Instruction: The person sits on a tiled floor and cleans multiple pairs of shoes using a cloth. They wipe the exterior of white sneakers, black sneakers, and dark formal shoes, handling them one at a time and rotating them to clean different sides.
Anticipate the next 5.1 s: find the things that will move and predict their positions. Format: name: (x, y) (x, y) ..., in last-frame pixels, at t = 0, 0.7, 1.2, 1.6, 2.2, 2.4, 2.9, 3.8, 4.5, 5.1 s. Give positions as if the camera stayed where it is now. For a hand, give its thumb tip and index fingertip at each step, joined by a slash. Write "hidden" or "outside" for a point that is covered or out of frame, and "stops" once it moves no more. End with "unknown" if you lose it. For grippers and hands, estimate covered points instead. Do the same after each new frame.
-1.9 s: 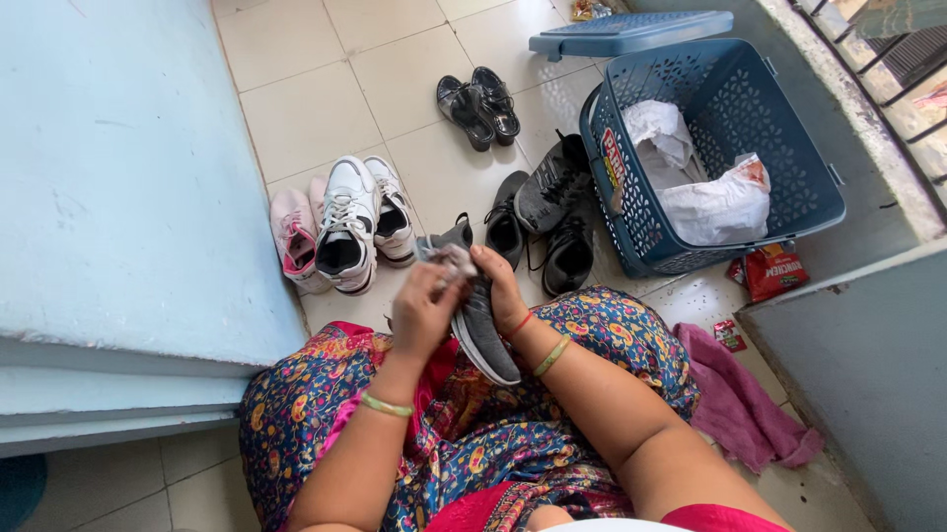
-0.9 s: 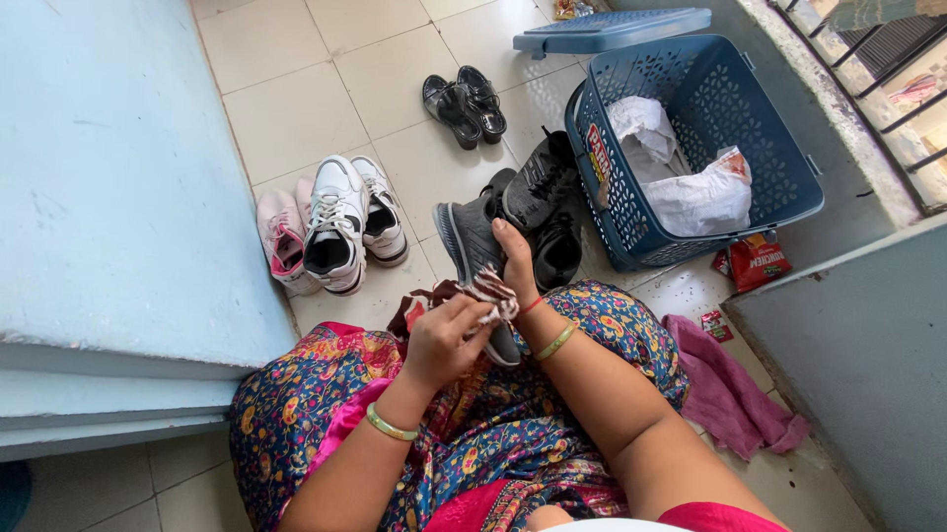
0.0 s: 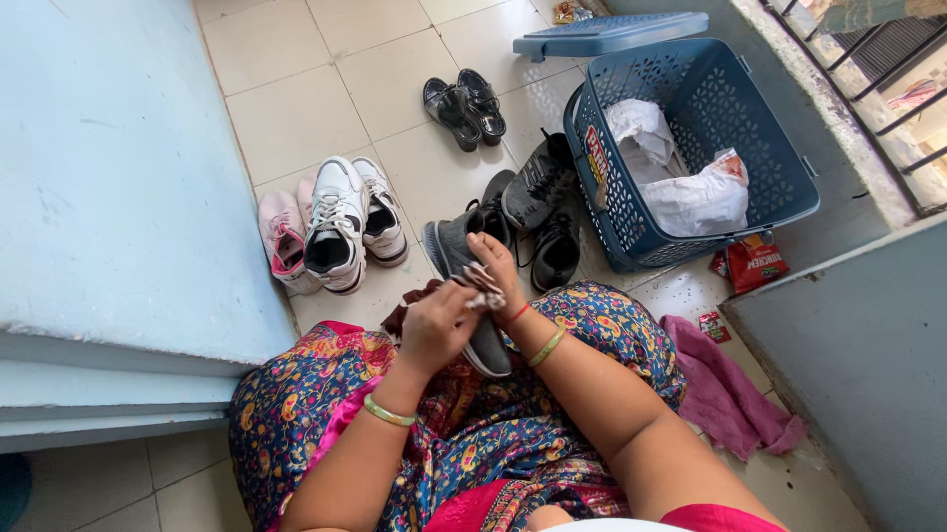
dark grey sneaker with white sole: (466, 281) (479, 282) (471, 298) (455, 310) (486, 268) (470, 291) (475, 280) (457, 317) (469, 308) (474, 301)
maroon and white patterned cloth: (476, 288) (461, 279) (447, 265) (381, 263) (500, 305) (463, 281) (467, 289) (404, 274) (461, 284) (458, 279)
left hand: (478, 310)/(473, 294) (479, 300)/(464, 294) (449, 282)/(439, 270) (375, 250)/(374, 258) (509, 332)/(504, 317) (458, 287)/(450, 277) (481, 304)/(473, 298) (391, 260)/(383, 259) (452, 292)/(448, 275) (476, 300)/(472, 289)
right hand: (471, 234)/(469, 248) (491, 225)/(475, 234) (480, 235)/(460, 244) (459, 255)/(442, 268) (504, 217)/(479, 226) (473, 237)/(479, 255) (483, 232)/(489, 250) (440, 281)/(449, 292) (461, 255)/(465, 270) (468, 249)/(471, 261)

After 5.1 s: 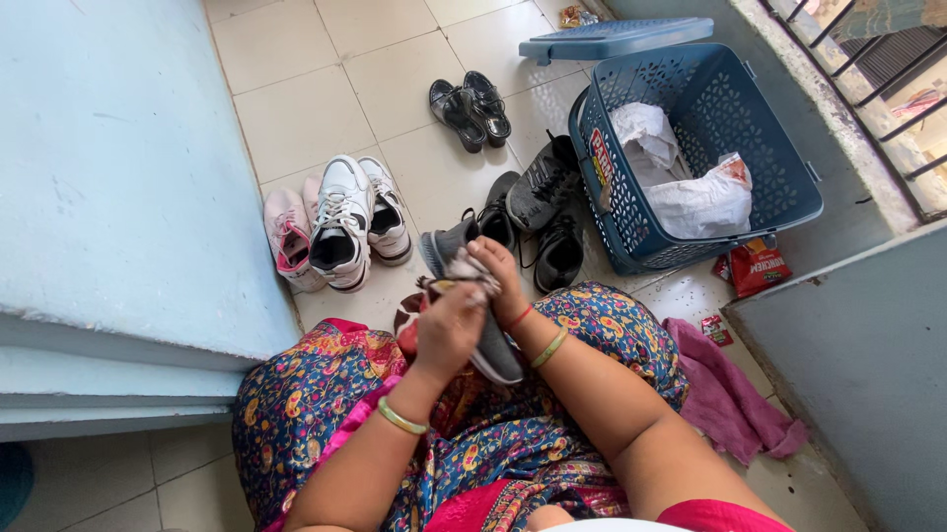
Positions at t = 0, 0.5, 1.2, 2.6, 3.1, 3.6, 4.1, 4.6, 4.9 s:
dark grey sneaker with white sole: (479, 300) (470, 276) (472, 282) (480, 273) (459, 320) (497, 264) (455, 319) (488, 268) (488, 264)
maroon and white patterned cloth: (465, 278) (481, 292) (472, 289) (482, 291) (401, 267) (487, 294) (396, 262) (482, 298) (482, 294)
left hand: (483, 299)/(478, 287) (487, 311)/(481, 297) (492, 310)/(488, 294) (508, 324)/(502, 311) (409, 255)/(396, 255) (513, 334)/(510, 320) (404, 255)/(393, 253) (509, 334)/(505, 320) (502, 319)/(501, 303)
right hand: (474, 248)/(477, 260) (469, 238)/(477, 253) (482, 242)/(462, 249) (490, 220)/(485, 237) (445, 271)/(445, 285) (511, 214)/(497, 221) (448, 279)/(448, 290) (501, 219)/(486, 227) (496, 222)/(493, 235)

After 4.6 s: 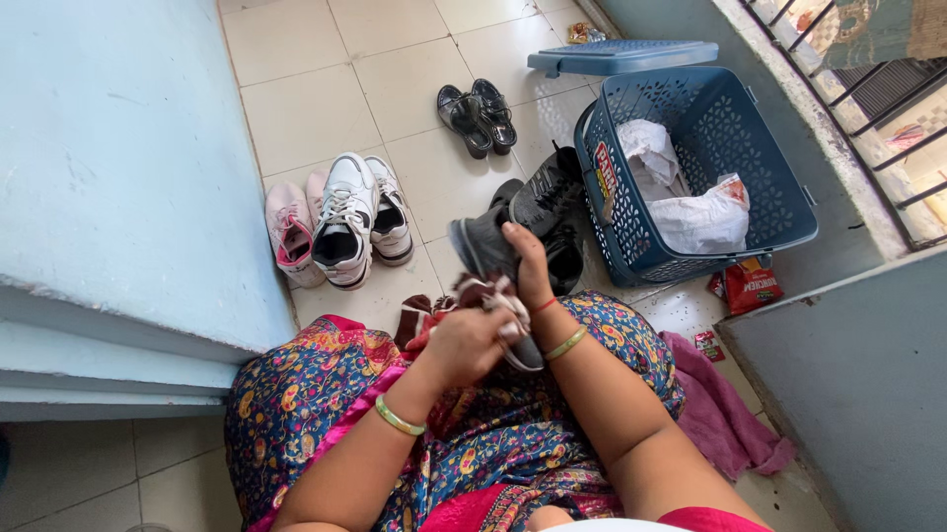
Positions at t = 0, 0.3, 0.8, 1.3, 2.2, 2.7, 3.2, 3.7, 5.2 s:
dark grey sneaker with white sole: (493, 270) (492, 267) (466, 321) (494, 271) (487, 282) (479, 313) (484, 303) (487, 277) (464, 316)
maroon and white patterned cloth: (487, 300) (487, 296) (411, 268) (490, 309) (478, 298) (443, 270) (462, 277) (488, 296) (397, 262)
left hand: (512, 336)/(509, 323) (506, 322)/(505, 306) (420, 254)/(410, 253) (517, 343)/(519, 324) (508, 329)/(507, 313) (464, 277)/(457, 265) (482, 283)/(473, 273) (504, 317)/(505, 303) (404, 246)/(397, 247)
right hand: (508, 223)/(493, 230) (503, 225)/(499, 239) (458, 270)/(448, 280) (509, 227)/(494, 232) (503, 235)/(479, 238) (478, 248)/(463, 255) (487, 244)/(470, 250) (499, 232)/(477, 237) (468, 260)/(445, 267)

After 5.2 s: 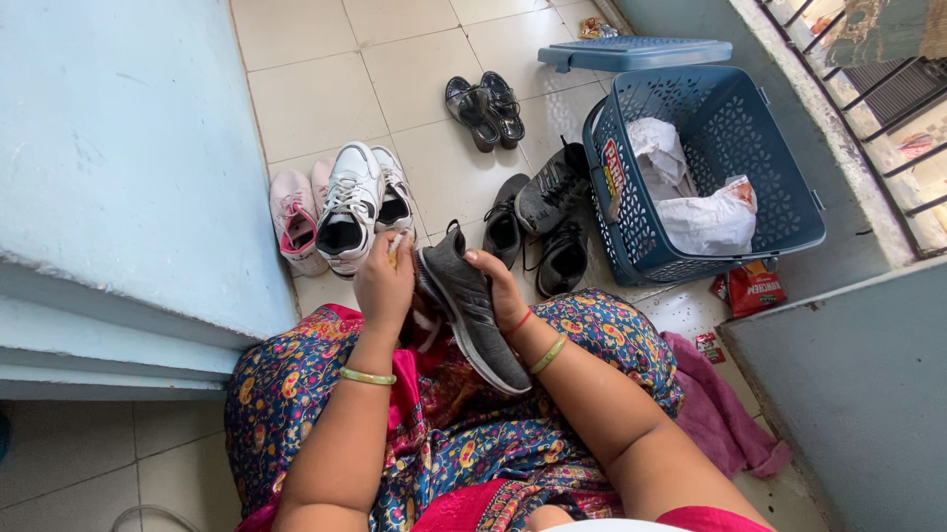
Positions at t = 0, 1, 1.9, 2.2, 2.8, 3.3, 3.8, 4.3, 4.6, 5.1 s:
dark grey sneaker with white sole: (468, 310) (465, 314) (472, 319) (475, 316) (479, 305) (461, 311) (493, 285) (487, 285) (485, 286) (478, 293)
maroon and white patterned cloth: (402, 254) (421, 254) (435, 254) (437, 258) (476, 276) (384, 248) (445, 295) (439, 282) (434, 272) (420, 257)
left hand: (410, 238)/(402, 239) (430, 246)/(424, 243) (453, 262)/(450, 251) (447, 255)/(438, 251) (492, 295)/(490, 285) (385, 225)/(392, 222) (440, 265)/(465, 262) (425, 256)/(439, 245) (432, 257)/(441, 249) (413, 242)/(407, 229)
right hand: (473, 254)/(450, 261) (468, 262)/(446, 267) (471, 253)/(448, 257) (473, 255)/(454, 260) (481, 243)/(470, 253) (475, 263)/(466, 273) (534, 215)/(512, 230) (524, 220)/(490, 227) (518, 226)/(495, 232) (498, 233)/(471, 244)

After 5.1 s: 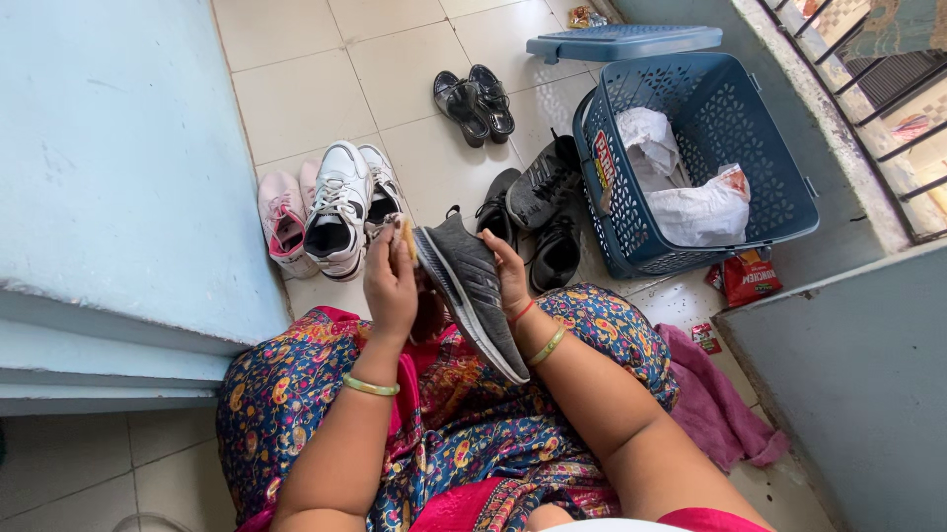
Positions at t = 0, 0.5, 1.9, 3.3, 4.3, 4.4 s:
dark grey sneaker with white sole: (471, 293) (503, 250) (442, 224) (423, 256) (419, 266) (432, 272)
maroon and white patterned cloth: (410, 259) (488, 288) (401, 254) (395, 270) (384, 262) (403, 246)
left hand: (402, 244)/(396, 230) (519, 341)/(515, 305) (408, 256)/(395, 260) (375, 231)/(366, 208) (374, 227)/(363, 211) (415, 241)/(405, 220)
right hand: (489, 231)/(461, 243) (535, 202)/(503, 204) (490, 218)/(458, 216) (468, 247)/(456, 250) (462, 251)/(452, 256) (462, 252)/(448, 256)

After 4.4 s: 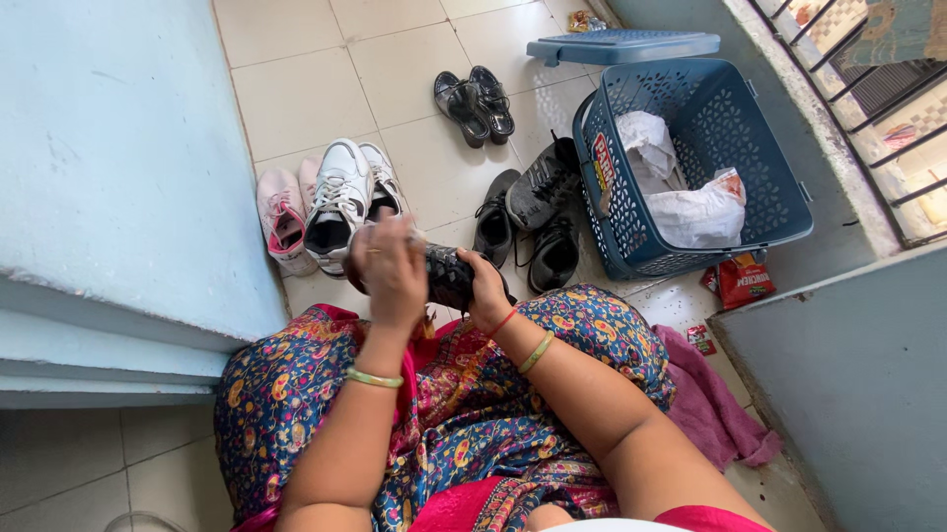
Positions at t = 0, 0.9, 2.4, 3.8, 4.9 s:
dark grey sneaker with white sole: (434, 270) (437, 234) (441, 242) (438, 231) (439, 210)
maroon and white patterned cloth: (407, 244) (447, 259) (395, 239) (469, 263) (402, 258)
left hand: (420, 239)/(410, 218) (466, 261)/(408, 229) (398, 235)/(387, 218) (463, 269)/(460, 249) (390, 239)/(376, 231)
right hand: (464, 251)/(450, 255) (487, 238)/(459, 240) (483, 245)/(455, 243) (490, 237)/(462, 240) (484, 198)/(458, 197)

